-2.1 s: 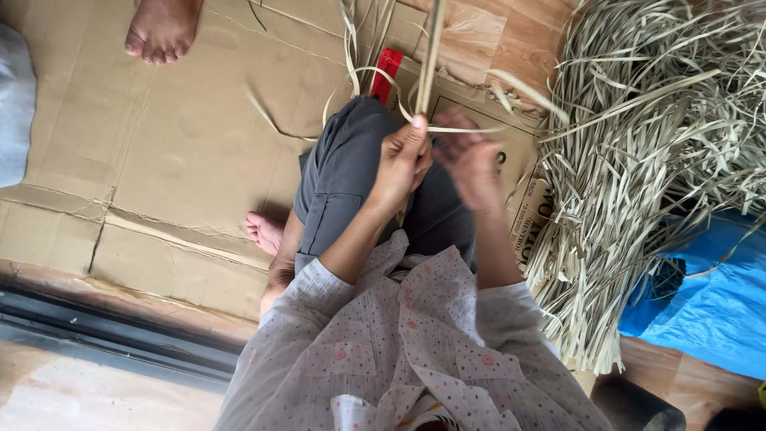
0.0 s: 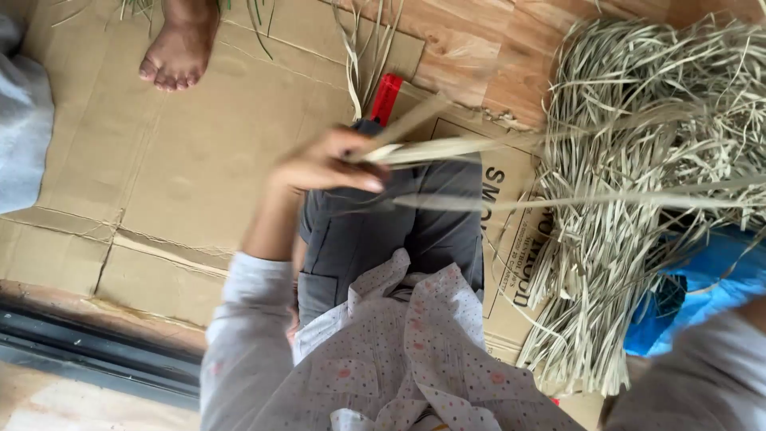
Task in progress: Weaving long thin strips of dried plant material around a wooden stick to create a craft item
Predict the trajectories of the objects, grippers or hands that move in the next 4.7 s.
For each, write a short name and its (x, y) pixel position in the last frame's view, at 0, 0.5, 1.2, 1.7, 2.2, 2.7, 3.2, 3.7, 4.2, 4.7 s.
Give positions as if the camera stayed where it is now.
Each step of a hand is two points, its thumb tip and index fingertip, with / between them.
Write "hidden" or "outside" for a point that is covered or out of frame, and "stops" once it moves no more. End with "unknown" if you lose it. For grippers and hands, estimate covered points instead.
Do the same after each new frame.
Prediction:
flat wooden stick: (389, 134) (260, 6) (350, 54) (467, 124) (516, 168) (492, 160) (527, 209) (277, 160) (312, 143) (406, 161)
bunch of dried plant strips: (467, 146) (375, 27) outside hidden hidden hidden hidden hidden hidden hidden
bunch of dried plant strips: hidden hidden hidden hidden hidden (625, 337) (555, 227) (465, 160) (487, 164) (425, 167)
left hand: (378, 189)/(381, 171) (276, 59)/(273, 72) (363, 67)/(367, 67) (474, 152)/(472, 151) (521, 189)/(512, 191) (498, 178)/(494, 181) (531, 235)/(516, 233) (305, 175)/(312, 163) (343, 182)/(344, 163) (400, 187)/(397, 169)

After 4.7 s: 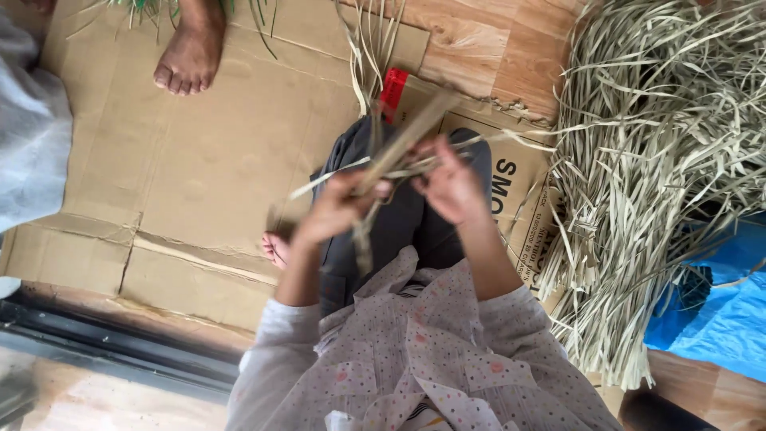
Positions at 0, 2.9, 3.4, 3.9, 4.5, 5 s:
flat wooden stick: (381, 165) hidden (343, 190) (377, 155) (425, 105) (421, 120)
bunch of dried plant strips: (401, 170) (271, 209) (287, 211) (302, 169) (290, 143) (307, 128)
left hand: (376, 192)/(373, 174) (360, 218)/(363, 221) (353, 218)/(360, 215) (383, 204)/(385, 200) (425, 143)/(425, 139) (414, 146)/(406, 178)

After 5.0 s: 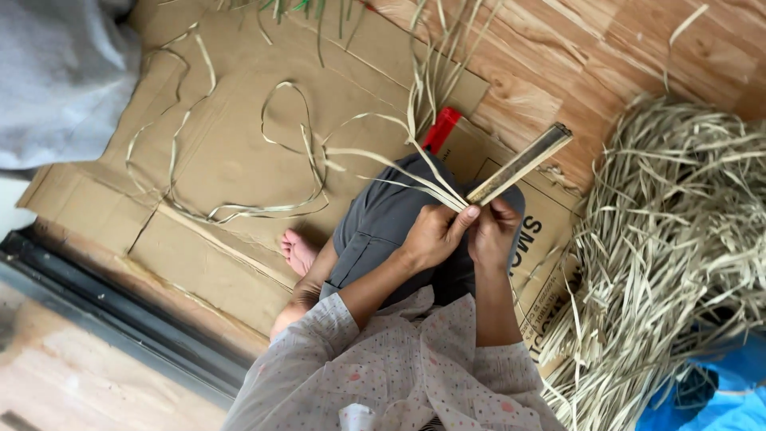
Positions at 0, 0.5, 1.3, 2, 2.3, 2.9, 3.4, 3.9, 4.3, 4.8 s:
flat wooden stick: (491, 189) (391, 158) (437, 161) (504, 201) (502, 205) (479, 192) (511, 194) (531, 227) (531, 230) (509, 204)
bunch of dried plant strips: (383, 164) (345, 160) (386, 148) (415, 164) (424, 176) (489, 185) (440, 176) (451, 182) (450, 178) (433, 182)
left hand: (478, 209)/(460, 234) (386, 162)/(398, 198) (438, 181)/(440, 220) (487, 222)/(466, 245) (482, 227)/(468, 251) (477, 195)/(480, 220) (501, 213)/(488, 235) (514, 244)/(488, 261) (510, 243)/(486, 263) (501, 220)/(491, 234)
right hand: (481, 195)/(478, 191) (511, 401)/(500, 402) (471, 195)/(471, 170) (499, 176)/(478, 187) (496, 180)/(489, 186) (572, 211)/(562, 200) (522, 216)/(504, 215) (521, 222)/(509, 232) (546, 217)/(529, 230) (530, 223)/(517, 213)

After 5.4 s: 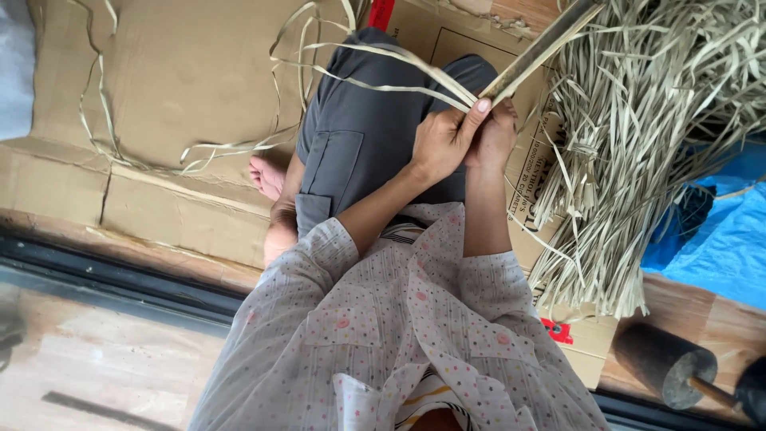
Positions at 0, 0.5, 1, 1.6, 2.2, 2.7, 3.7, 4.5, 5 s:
flat wooden stick: (503, 86) (524, 118) (440, 72) (502, 94) (501, 104) (406, 60) (481, 76) (508, 99) (469, 107)
bunch of dried plant strips: (383, 69) (417, 69) (405, 75) (395, 52) (403, 62) (405, 72) (393, 69) (407, 69) (411, 97)
left hand: (486, 110)/(462, 145) (496, 137)/(474, 158) (450, 99)/(444, 105) (486, 114)/(456, 144) (483, 130)/(460, 156) (419, 76)/(419, 95) (495, 94)/(485, 121) (491, 128)/(479, 165) (460, 111)/(455, 147)
right hand: (493, 96)/(484, 94) (528, 63)/(509, 76) (544, 72)/(516, 76) (486, 78)/(472, 82) (513, 55)/(491, 68) (539, 60)/(524, 56) (495, 95)/(488, 86) (533, 80)/(521, 88) (549, 91)/(541, 86)

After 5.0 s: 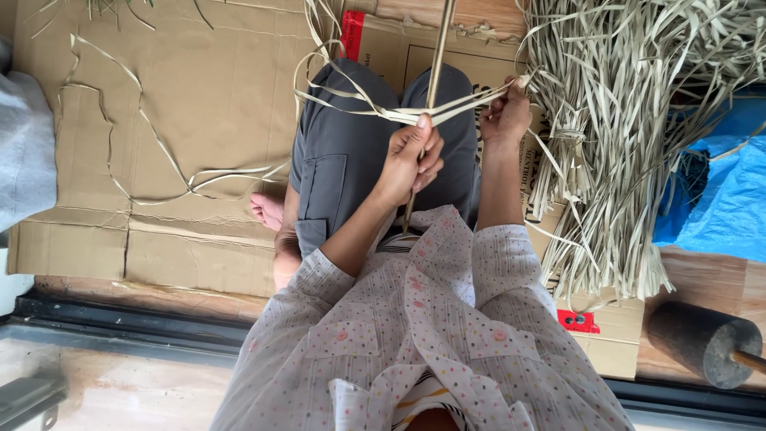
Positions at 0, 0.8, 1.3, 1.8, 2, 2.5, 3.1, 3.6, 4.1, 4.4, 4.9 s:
flat wooden stick: (429, 110) (435, 110) (458, 86) (448, 102) (435, 110) (340, 109) (431, 87) (443, 102) (445, 108) (438, 113) (414, 119)
bunch of dried plant strips: (383, 111) (359, 88) (383, 75) (387, 92) (387, 99) (363, 100) (355, 98) (375, 95) (385, 101) (392, 108) (393, 130)
left hand: (420, 116)/(424, 151) (454, 119)/(443, 127) (452, 100)/(449, 143) (442, 112)/(435, 152) (426, 116)/(423, 155) (331, 97)/(345, 134) (436, 96)/(434, 124) (436, 107)/(429, 149) (435, 117)/(426, 160) (430, 122)/(419, 165) (404, 127)/(398, 170)
right hand: (520, 80)/(511, 77) (484, 88)/(473, 86) (508, 84)/(495, 83) (532, 91)/(521, 88) (543, 99)/(532, 96) (527, 101)/(514, 101) (468, 101)/(457, 114) (503, 92)/(489, 97) (533, 104)/(522, 113) (542, 108)/(533, 119) (546, 118)/(538, 128)

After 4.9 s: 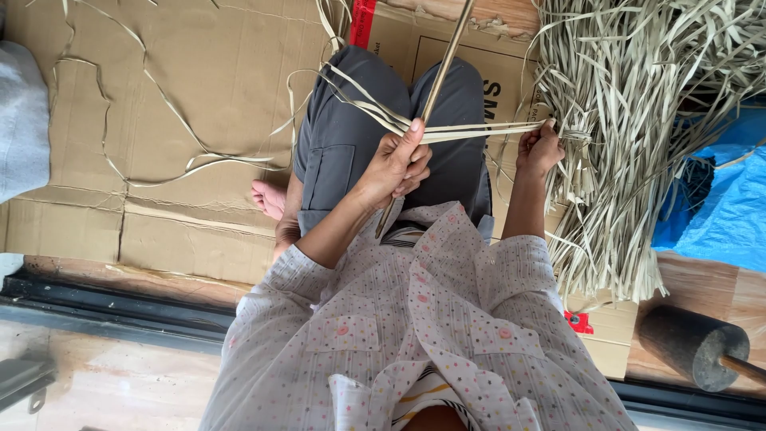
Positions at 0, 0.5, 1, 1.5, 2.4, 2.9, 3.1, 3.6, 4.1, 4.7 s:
flat wooden stick: (426, 115) (397, 112) (430, 96) (433, 107) (433, 105) (439, 106) (439, 111) (407, 109) (432, 98) (450, 105)
bunch of dried plant strips: (401, 126) (400, 130) (389, 108) (391, 118) (401, 114) (408, 111) (411, 114) (415, 112) (423, 104) (431, 116)
left hand: (416, 123)/(407, 166) (389, 115)/(389, 158) (444, 104)/(443, 142) (431, 114)/(434, 161) (447, 118)/(442, 137) (436, 118)/(435, 154) (433, 123)/(434, 157) (399, 110)/(405, 148) (442, 118)/(442, 124) (451, 121)/(441, 156)
right hand: (554, 121)/(545, 130) (568, 118)/(549, 119) (446, 114)/(441, 105) (455, 106)/(450, 104) (454, 109)/(449, 114) (459, 104)/(449, 115) (474, 100)/(463, 118) (481, 99)/(472, 113) (456, 102)/(447, 102) (466, 102)/(457, 116)

